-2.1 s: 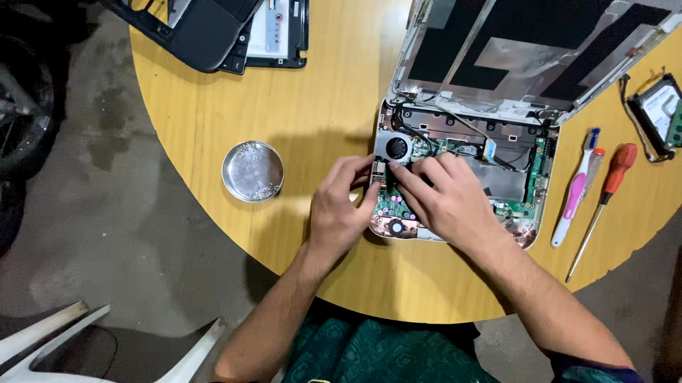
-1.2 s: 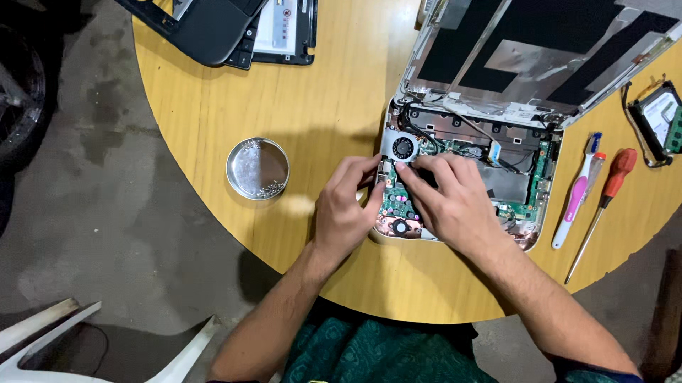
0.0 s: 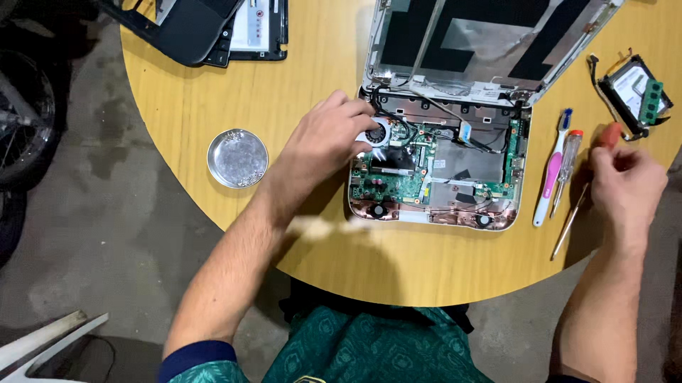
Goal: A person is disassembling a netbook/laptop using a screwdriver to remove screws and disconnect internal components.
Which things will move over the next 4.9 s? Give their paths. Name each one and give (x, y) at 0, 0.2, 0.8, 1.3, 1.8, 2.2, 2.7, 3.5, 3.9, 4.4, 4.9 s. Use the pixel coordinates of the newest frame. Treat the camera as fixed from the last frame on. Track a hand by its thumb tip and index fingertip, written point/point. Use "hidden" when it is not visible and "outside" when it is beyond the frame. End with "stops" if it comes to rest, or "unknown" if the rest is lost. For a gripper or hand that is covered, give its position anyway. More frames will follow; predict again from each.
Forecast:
long red-handled screwdriver: (590, 181) (620, 183) (622, 187) (607, 188) (477, 97) (424, 92) (417, 92) (405, 97) (374, 95) (357, 99) (328, 102)
left hand: (369, 152)/(377, 124) (368, 147)/(378, 119) (373, 148)/(374, 129) (365, 131)/(367, 108) (364, 160)/(369, 136) (357, 165)/(365, 141) (346, 155)/(356, 139) (337, 150)/(349, 138) stops
right hand: (595, 143)/(592, 159) (639, 158)/(642, 166) (647, 161)/(646, 168) (662, 168)/(632, 162) (505, 95)/(594, 58) (461, 94)/(519, 70) (465, 93)/(522, 74) (454, 99)/(510, 77) (450, 104)/(480, 78) (414, 99)/(445, 83) (399, 104)/(415, 95)

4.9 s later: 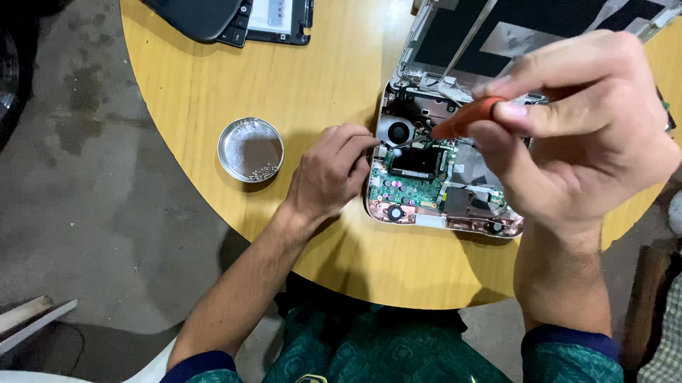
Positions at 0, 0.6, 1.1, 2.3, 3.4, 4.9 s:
long red-handled screwdriver: (450, 128) (459, 105) (461, 126) (478, 128) (466, 117) (565, 255)
left hand: (361, 153)/(374, 142) (457, 133)/(460, 108) (443, 125)/(463, 128) (457, 132)/(464, 147) (445, 108)/(445, 133) (397, 144)/(403, 107)
right hand: (478, 122)/(501, 115) (493, 104)/(492, 84) (500, 127)/(490, 110) (454, 137)/(514, 120) (455, 134)/(502, 108) (626, 206)/(628, 190)

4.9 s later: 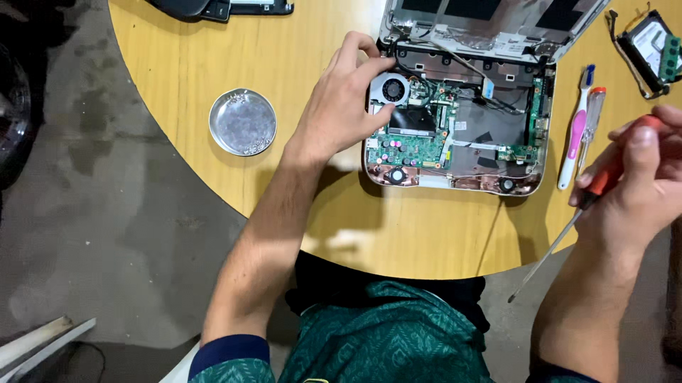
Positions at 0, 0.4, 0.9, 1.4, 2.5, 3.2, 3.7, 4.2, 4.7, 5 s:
long red-handled screwdriver: (586, 200) (578, 189) (579, 171) (561, 69) outside outside outside outside outside outside
left hand: (391, 104)/(392, 62) (405, 105)/(379, 72) (404, 108)/(380, 83) (355, 81)/(367, 75) (345, 72)/(364, 54) (379, 91)/(360, 85) (377, 85)/(359, 85) stops
right hand: (647, 132)/(648, 117) (626, 117)/(633, 109) (622, 97)/(626, 92) outside outside outside outside outside outside outside

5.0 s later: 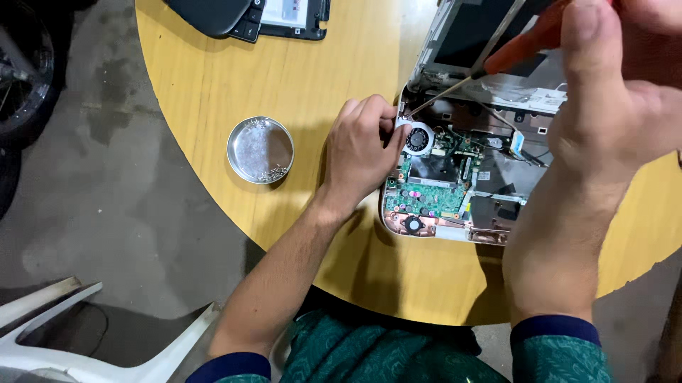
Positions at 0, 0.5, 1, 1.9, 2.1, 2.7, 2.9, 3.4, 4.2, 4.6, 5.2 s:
long red-handled screwdriver: (501, 61) (482, 83) (481, 72) (459, 84) (481, 58) (470, 66) (471, 62) (477, 70) (495, 48) (516, 30) (523, 28)
left hand: (405, 125)/(390, 127) (411, 123)/(393, 125) (409, 126)/(391, 125) (472, 118)/(441, 52) (482, 84)/(481, 64) (465, 44)/(512, 36) (471, 25)/(475, 67) (484, 29)/(495, 94) (473, 54)/(474, 65) (497, 36)/(520, 24) (503, 58)/(507, 52)
right hand: (590, 6)/(613, 2) (522, 60)/(581, 62) (525, 55)/(581, 32) (524, 57)/(532, 45) (542, 45)/(532, 24) (533, 56)/(534, 26) (533, 43)/(545, 25) (538, 50)/(545, 27) (524, 47)/(539, 29) (570, 2)/outside outside

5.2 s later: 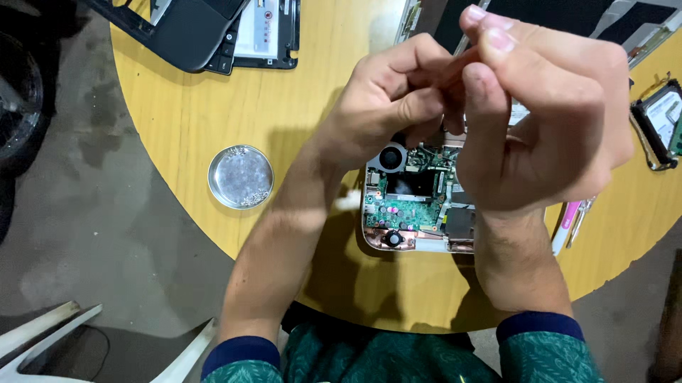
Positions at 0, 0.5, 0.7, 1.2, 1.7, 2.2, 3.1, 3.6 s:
long red-handled screwdriver: (453, 74) (441, 86) (440, 91) (442, 95) (440, 94) (426, 97) (447, 98) (457, 100)
left hand: (440, 101)/(451, 87) (448, 115)/(431, 95) (445, 112)/(430, 101) (430, 108)/(443, 96) (423, 106)/(450, 85) (407, 86)/(412, 47) (364, 141)/(365, 140) (365, 140)/(368, 142)
right hand: (490, 56)/(496, 48) (477, 78)/(484, 60) (479, 77)/(481, 63) (479, 83)/(484, 67) (471, 85)/(476, 65) (489, 78)/(486, 45) (510, 84)/(531, 43) (506, 76)/(548, 45)

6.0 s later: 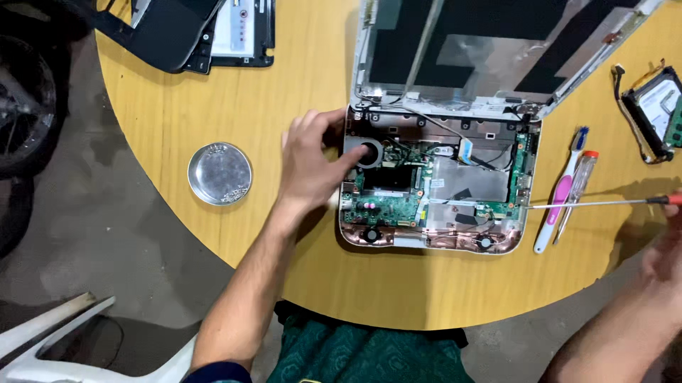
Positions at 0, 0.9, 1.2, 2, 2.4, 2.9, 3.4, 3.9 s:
long red-handled screwdriver: (652, 200) (624, 192) (620, 190) (619, 191) (632, 190) (656, 158) (605, 149) (606, 149)
left hand: (366, 148)/(347, 116) (375, 161)/(346, 114) (370, 169)/(360, 134) (369, 165)/(358, 139) (370, 169)/(380, 148) (380, 148)/(391, 135) (379, 148)/(395, 141) (376, 137)/(370, 139)
right hand: outside/(679, 198) (676, 180)/(667, 173) (667, 178)/(665, 178) (667, 178)/(664, 174) (680, 180)/(674, 178) outside/(681, 177) (617, 172)/(660, 184) (621, 174)/(659, 183)

